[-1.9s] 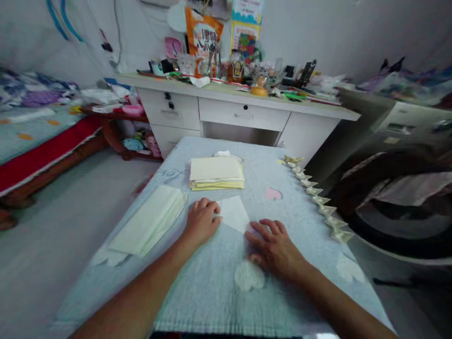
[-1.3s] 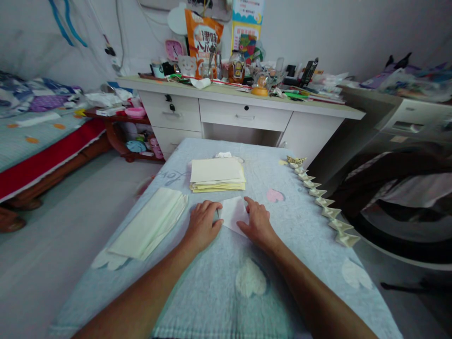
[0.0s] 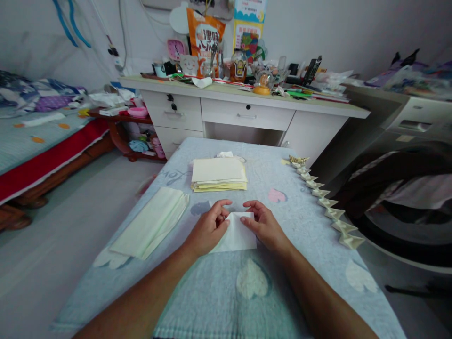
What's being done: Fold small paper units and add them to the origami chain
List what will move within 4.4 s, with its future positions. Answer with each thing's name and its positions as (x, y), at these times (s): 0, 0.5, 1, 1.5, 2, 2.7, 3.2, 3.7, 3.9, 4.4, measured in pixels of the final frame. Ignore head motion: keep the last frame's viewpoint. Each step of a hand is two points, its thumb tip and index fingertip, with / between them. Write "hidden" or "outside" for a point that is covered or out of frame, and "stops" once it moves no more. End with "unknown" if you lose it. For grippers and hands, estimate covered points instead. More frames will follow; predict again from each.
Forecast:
white folded paper sheet: (236, 234) (232, 234) (227, 236) (227, 237) (226, 238) (225, 238) (226, 237) stops
left hand: (228, 221)/(232, 204) (226, 222)/(229, 218) (225, 222)/(229, 217) (227, 223)/(233, 216) (228, 224)/(233, 219) (228, 223)/(233, 218) (229, 223)/(233, 218) (228, 224)/(233, 218) (228, 224)/(233, 218) (227, 225)/(230, 227)
right hand: (241, 218)/(244, 207) (241, 224)/(238, 219) (235, 231)/(231, 228) (237, 232)/(230, 230) (235, 237)/(231, 229) (233, 243)/(231, 231) (234, 233)/(230, 223) (249, 249)/(243, 238) (257, 256)/(249, 244) (237, 250)/(232, 232)

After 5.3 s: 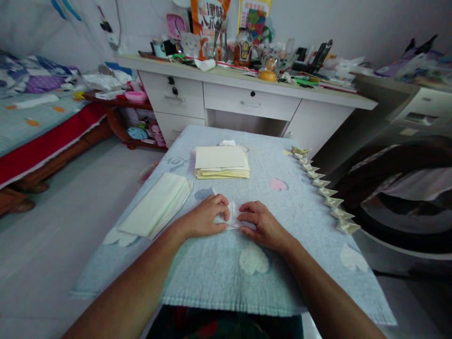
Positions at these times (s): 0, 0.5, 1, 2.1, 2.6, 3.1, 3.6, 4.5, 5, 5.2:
white folded paper sheet: (232, 217) (232, 218) (232, 218) (232, 219) (232, 219) (228, 219) (232, 219) (234, 218) (241, 201) (244, 204)
left hand: (223, 225)/(228, 223) (220, 222)/(227, 223) (227, 219)/(226, 222) (220, 218)/(218, 214) (225, 219)/(223, 222) (221, 220)/(217, 211) (212, 220)/(216, 210) (228, 216)/(231, 203) (242, 210)/(241, 196) (247, 214)/(247, 201)
right hand: (240, 230)/(237, 222) (242, 227)/(237, 222) (240, 220)/(239, 222) (244, 214)/(250, 214) (237, 216)/(238, 218) (234, 218)/(240, 211) (252, 219)/(254, 202) (245, 218)/(246, 214) (249, 207)/(247, 201) (245, 212)/(243, 204)

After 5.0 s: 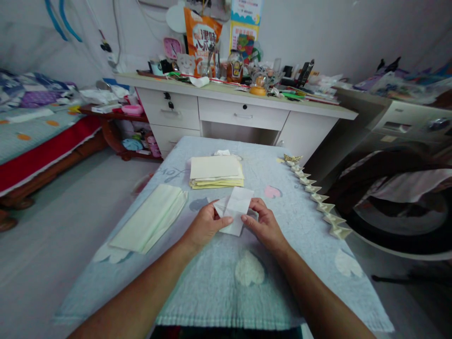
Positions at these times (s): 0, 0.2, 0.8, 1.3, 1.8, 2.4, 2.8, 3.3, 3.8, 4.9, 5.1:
white folded paper sheet: (235, 210) (238, 213) (237, 210) (233, 219) (233, 216) (235, 224) (235, 219) stops
left hand: (236, 219)/(235, 205) (241, 224)/(241, 210) (235, 222)/(236, 204) (214, 226)/(224, 226) (212, 220)/(220, 220) (214, 236)/(232, 225) (228, 226)/(229, 232) (224, 223)/(221, 228) (219, 221)/(214, 224) (217, 221)/(214, 221) (217, 221)/(223, 218)
right hand: (243, 216)/(241, 210) (239, 221)/(236, 213) (249, 218)/(246, 214) (249, 228)/(240, 220) (258, 223)/(249, 220) (256, 232)/(248, 229) (247, 231)/(244, 227) (245, 222)/(247, 224) stops

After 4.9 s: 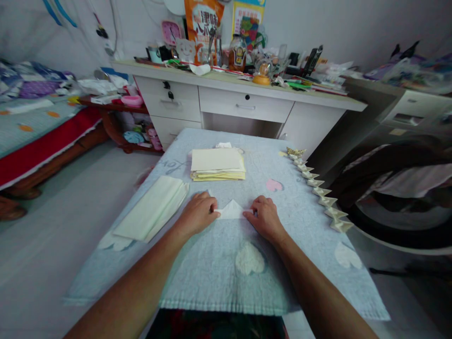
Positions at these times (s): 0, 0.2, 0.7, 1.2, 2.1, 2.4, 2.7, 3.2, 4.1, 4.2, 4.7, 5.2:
left hand: (218, 213)/(215, 212) (218, 213)/(224, 209) (229, 217)/(227, 220) (233, 216)/(226, 217) (225, 215)/(222, 211) (216, 214)/(214, 207) (214, 214)/(213, 207) (215, 216)/(214, 207) (214, 216)/(217, 207) (214, 216)/(220, 207) (228, 222)/(234, 210) (229, 206)/(231, 207)
right hand: (245, 212)/(251, 216) (245, 212)/(251, 216) (245, 213)/(252, 216) (249, 212)/(253, 214) (238, 225)/(232, 220) (226, 242)/(223, 217) (225, 244)/(221, 219) (224, 249)/(221, 218) (261, 227)/(258, 220) (255, 218)/(254, 206) (243, 219)/(240, 209) (247, 211)/(247, 202)

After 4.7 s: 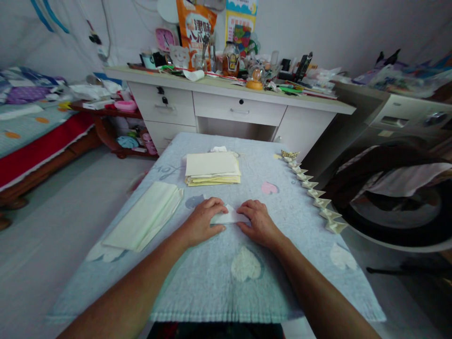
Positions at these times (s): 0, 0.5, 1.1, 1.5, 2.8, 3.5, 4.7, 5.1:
white folded paper sheet: (229, 216) (235, 214) (236, 217) (238, 219) (241, 208) (229, 214) (229, 223) (235, 217)
left hand: (223, 228)/(229, 215) (224, 211)/(226, 212) (229, 217)/(229, 218) (231, 222)/(231, 219) (226, 213)/(228, 212) (217, 205)/(219, 205) (228, 222)/(230, 201) (229, 221)/(233, 211)
right hand: (239, 224)/(236, 214) (241, 216)/(242, 207) (246, 215)/(248, 219) (246, 214)/(246, 218) (255, 200)/(254, 204) (243, 218)/(240, 220) (244, 213)/(243, 207) (247, 214)/(244, 210)

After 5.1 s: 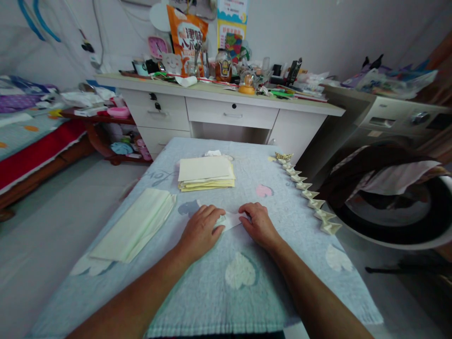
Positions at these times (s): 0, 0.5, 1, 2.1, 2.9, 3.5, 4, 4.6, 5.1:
left hand: (222, 226)/(227, 216) (224, 231)/(227, 223) (228, 227)/(224, 230) (225, 227)/(234, 222) (223, 230)/(241, 225) (224, 231)/(240, 225) (224, 231)/(240, 225) (225, 230)/(240, 224) (211, 236)/(219, 211)
right hand: (242, 218)/(238, 214) (244, 221)/(241, 219) (241, 217)/(241, 218) (242, 214)/(241, 208) (246, 212)/(245, 211) (241, 218)/(243, 209) (244, 215)/(239, 205) (241, 219)/(235, 221) (231, 224)/(232, 220)

